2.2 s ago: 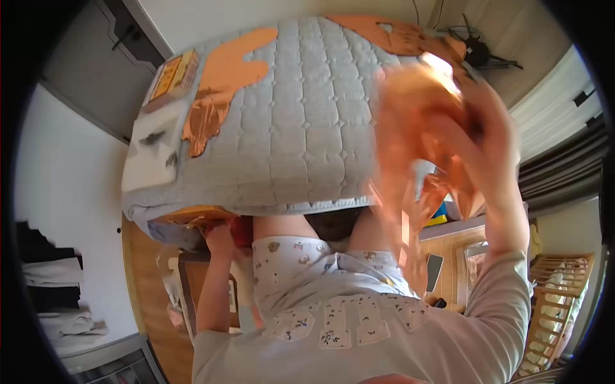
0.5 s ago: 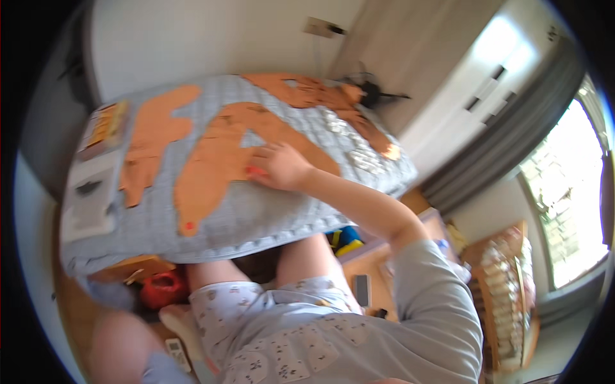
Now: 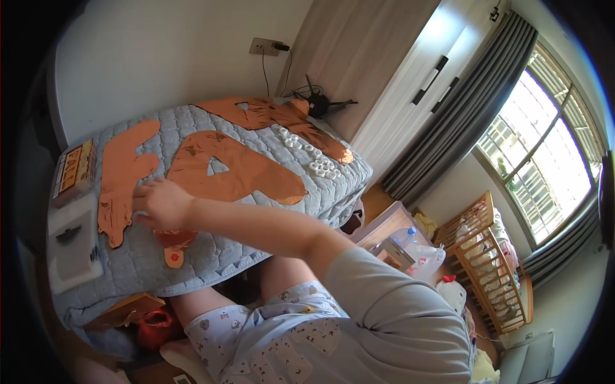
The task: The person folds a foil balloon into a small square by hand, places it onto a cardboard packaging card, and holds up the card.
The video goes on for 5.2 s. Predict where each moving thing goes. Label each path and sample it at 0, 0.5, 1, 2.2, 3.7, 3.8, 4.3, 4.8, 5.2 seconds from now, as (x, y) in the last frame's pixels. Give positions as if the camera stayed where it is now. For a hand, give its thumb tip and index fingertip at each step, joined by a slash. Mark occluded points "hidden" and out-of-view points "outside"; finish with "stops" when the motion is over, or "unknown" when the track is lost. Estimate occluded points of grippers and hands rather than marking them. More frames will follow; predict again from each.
copper foil letter F balloon: (120, 173) (110, 177) (115, 175) (108, 182) (226, 162) (224, 164) (257, 141) stops
right hand: (139, 225)/(136, 215) (111, 254)/(113, 248) (118, 228)/(122, 225) (114, 189)/(117, 184) (258, 240)/(240, 214) (250, 229)/(234, 206) (243, 228)/(233, 204) (277, 204)/(268, 180) (342, 167)/(340, 160)

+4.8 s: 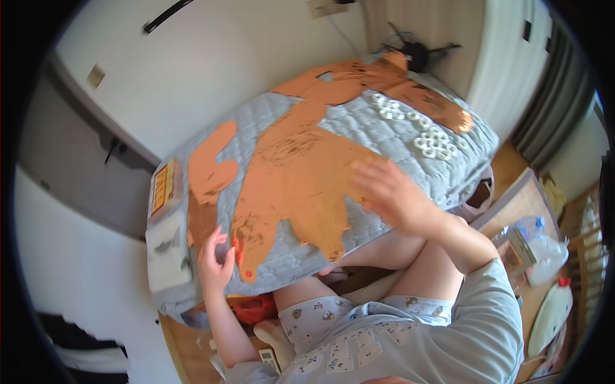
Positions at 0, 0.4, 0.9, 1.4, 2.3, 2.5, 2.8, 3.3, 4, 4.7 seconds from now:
copper foil letter L balloon: (418, 96) (422, 99) (422, 98) (416, 90) (412, 90) (412, 91) (410, 91) (416, 91) (426, 36) (504, 31)
left hand: (231, 250)/(220, 227) (265, 219)/(267, 198) (424, 134)/(432, 125) (442, 112)/(438, 109) (442, 113)/(439, 111) (442, 117)/(440, 113) (442, 118)/(440, 110) (446, 119)/(443, 113) (434, 125)/(421, 109) (458, 107)/(447, 63)
right hand: (375, 203)/(361, 175) (466, 137)/(462, 127) (456, 117)/(455, 115) (454, 118)/(454, 118) (455, 114)/(453, 116) (455, 116)/(454, 117) (454, 117)/(455, 119) (456, 118)/(453, 114) (470, 31)/(470, 32) unknown

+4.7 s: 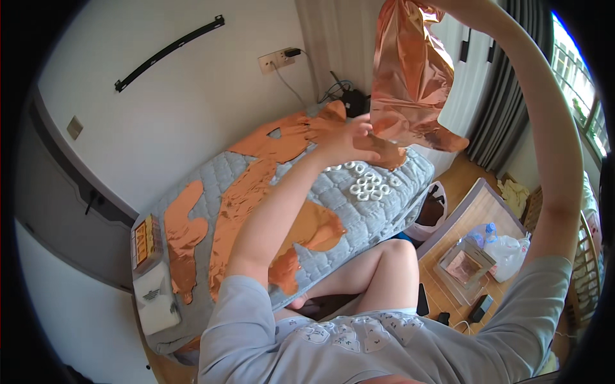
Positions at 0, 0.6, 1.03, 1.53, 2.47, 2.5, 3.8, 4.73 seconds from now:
copper foil letter L balloon: (408, 82) (193, 151) (219, 225) (221, 230) (230, 227) (231, 228) (221, 230) (221, 230)
left hand: (376, 155)/(368, 115) (229, 144)/(229, 145) (217, 204)/(208, 188) (255, 240)/(234, 219) (259, 241)/(242, 219) (258, 241)/(242, 219) (246, 248)/(239, 217) (258, 243)/(246, 214)
right hand: outside (252, 96)/(235, 90) (281, 262)/(271, 252) (287, 224)/(282, 213) (298, 214)/(291, 209) (298, 214)/(291, 209) (298, 211)/(291, 210) (296, 199)/(289, 200)

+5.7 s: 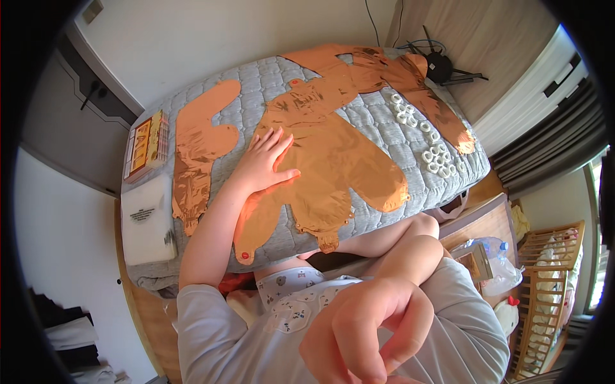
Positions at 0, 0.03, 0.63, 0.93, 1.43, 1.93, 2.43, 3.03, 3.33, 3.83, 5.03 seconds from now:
copper foil letter A balloon: (360, 168) (360, 168) (360, 168) (360, 168) (360, 168) (360, 168) (323, 160) (325, 171) (326, 171) (315, 168) (306, 169)
copper foil letter L balloon: (315, 158) (315, 158) (315, 158) (320, 151) (314, 155) (313, 156) (312, 160) (312, 160) (312, 160) (312, 160) (299, 136)
right hand: outside (394, 382)/outside (320, 184)/(303, 180) (336, 99)/(358, 90) (318, 103)/(349, 74) (308, 112)/(295, 83) (366, 140)/(381, 135) (343, 150)/(336, 142) (355, 188)/(364, 150) (339, 147)/(341, 135) (315, 132)/(316, 115)

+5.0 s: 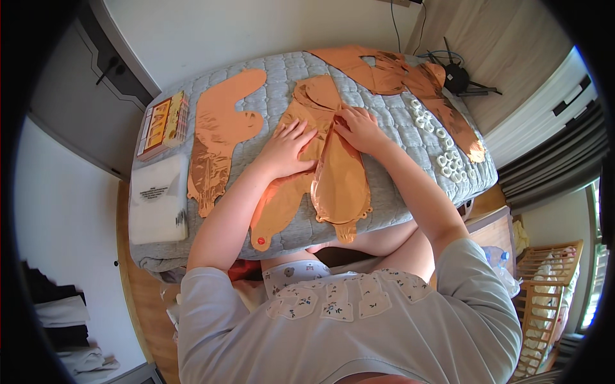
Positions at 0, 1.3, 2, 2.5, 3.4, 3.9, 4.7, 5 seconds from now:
copper foil letter A balloon: (325, 163) (315, 160) (312, 154) (310, 154) (309, 140) (311, 143) (309, 159) (307, 158)
left hand: (312, 163)/(315, 128) (307, 129)/(306, 106) (335, 96)/(330, 83) (340, 104)/(329, 80) (352, 183)/(355, 172) (352, 191)/(363, 178) (297, 208)/(310, 197) (301, 199)/(314, 193)

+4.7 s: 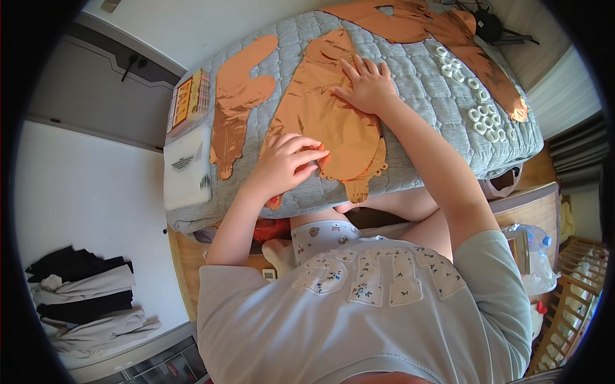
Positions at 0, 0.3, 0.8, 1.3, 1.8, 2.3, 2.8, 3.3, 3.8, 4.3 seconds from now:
left hand: (312, 166)/(324, 154) (314, 157)/(326, 150) (348, 158)/(363, 150) (348, 162)/(347, 128) (346, 160)/(341, 113) (347, 161)/(346, 96) (347, 161)/(342, 97) (351, 174)/(343, 164) (346, 195)/(345, 187) (272, 195)/(284, 200)

